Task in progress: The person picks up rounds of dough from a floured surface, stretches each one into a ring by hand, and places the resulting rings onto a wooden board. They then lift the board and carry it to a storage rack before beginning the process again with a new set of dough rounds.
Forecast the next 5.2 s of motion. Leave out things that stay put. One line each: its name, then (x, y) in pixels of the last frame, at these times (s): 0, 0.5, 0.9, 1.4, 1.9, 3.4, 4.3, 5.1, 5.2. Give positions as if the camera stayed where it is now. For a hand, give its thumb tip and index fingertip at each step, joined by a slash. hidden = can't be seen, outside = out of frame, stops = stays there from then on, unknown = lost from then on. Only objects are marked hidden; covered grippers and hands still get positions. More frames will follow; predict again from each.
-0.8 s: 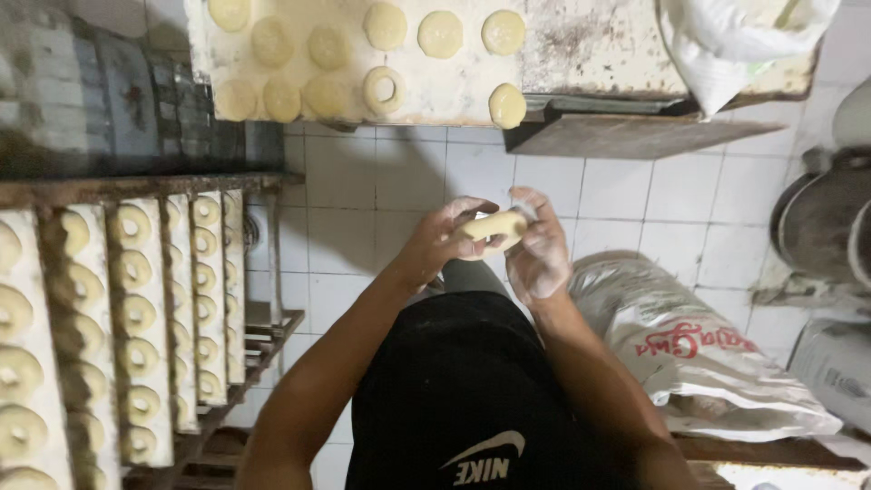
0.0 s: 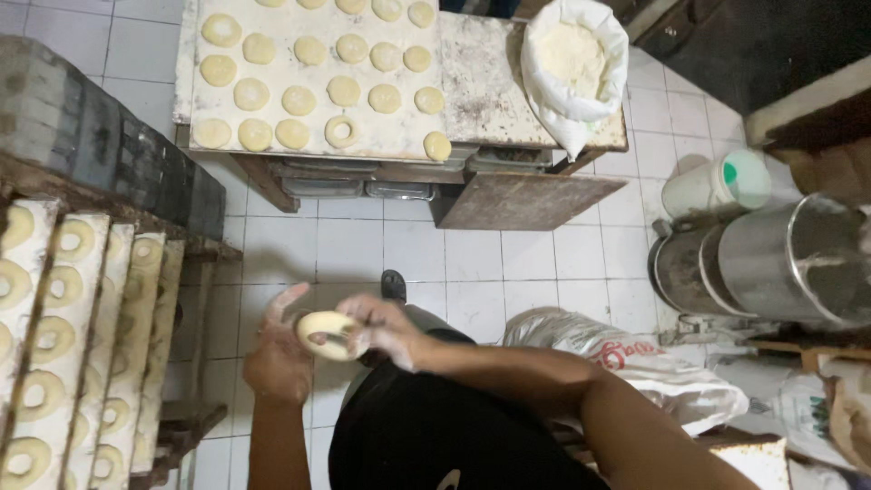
pale dough ring: (329, 335) (373, 288) (390, 215) (408, 158) (332, 173) (379, 170) (294, 294) (330, 275) (367, 242)
left hand: (288, 316)/(312, 292) (323, 285)/(337, 269) (324, 186)/(366, 197) (360, 144)/(384, 158) (290, 129)/(333, 155) (360, 133)/(374, 144) (243, 267)/(285, 259) (296, 226)/(332, 237) (308, 207)/(339, 221)
right hand: (361, 327)/(338, 302) (399, 269)/(378, 257) (430, 187)/(398, 189) (454, 133)/(426, 131) (386, 139)/(363, 150) (426, 144)/(404, 155) (352, 248)/(323, 244) (381, 236)/(355, 243) (420, 207)/(389, 212)

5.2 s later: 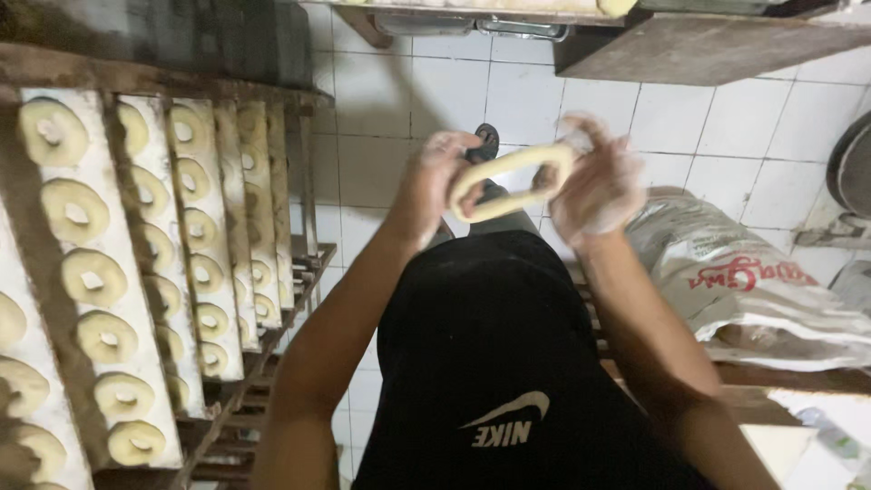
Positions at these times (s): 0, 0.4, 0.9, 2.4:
pale dough ring: (512, 182) (541, 127) (557, 99) (487, 72)
left hand: (442, 132)/(474, 136) (503, 45)/(538, 56) (534, 15)/(552, 30) outside
right hand: (598, 150)/(545, 137) (616, 109)/(571, 92) (648, 64)/(587, 56) (558, 66)/(551, 29)

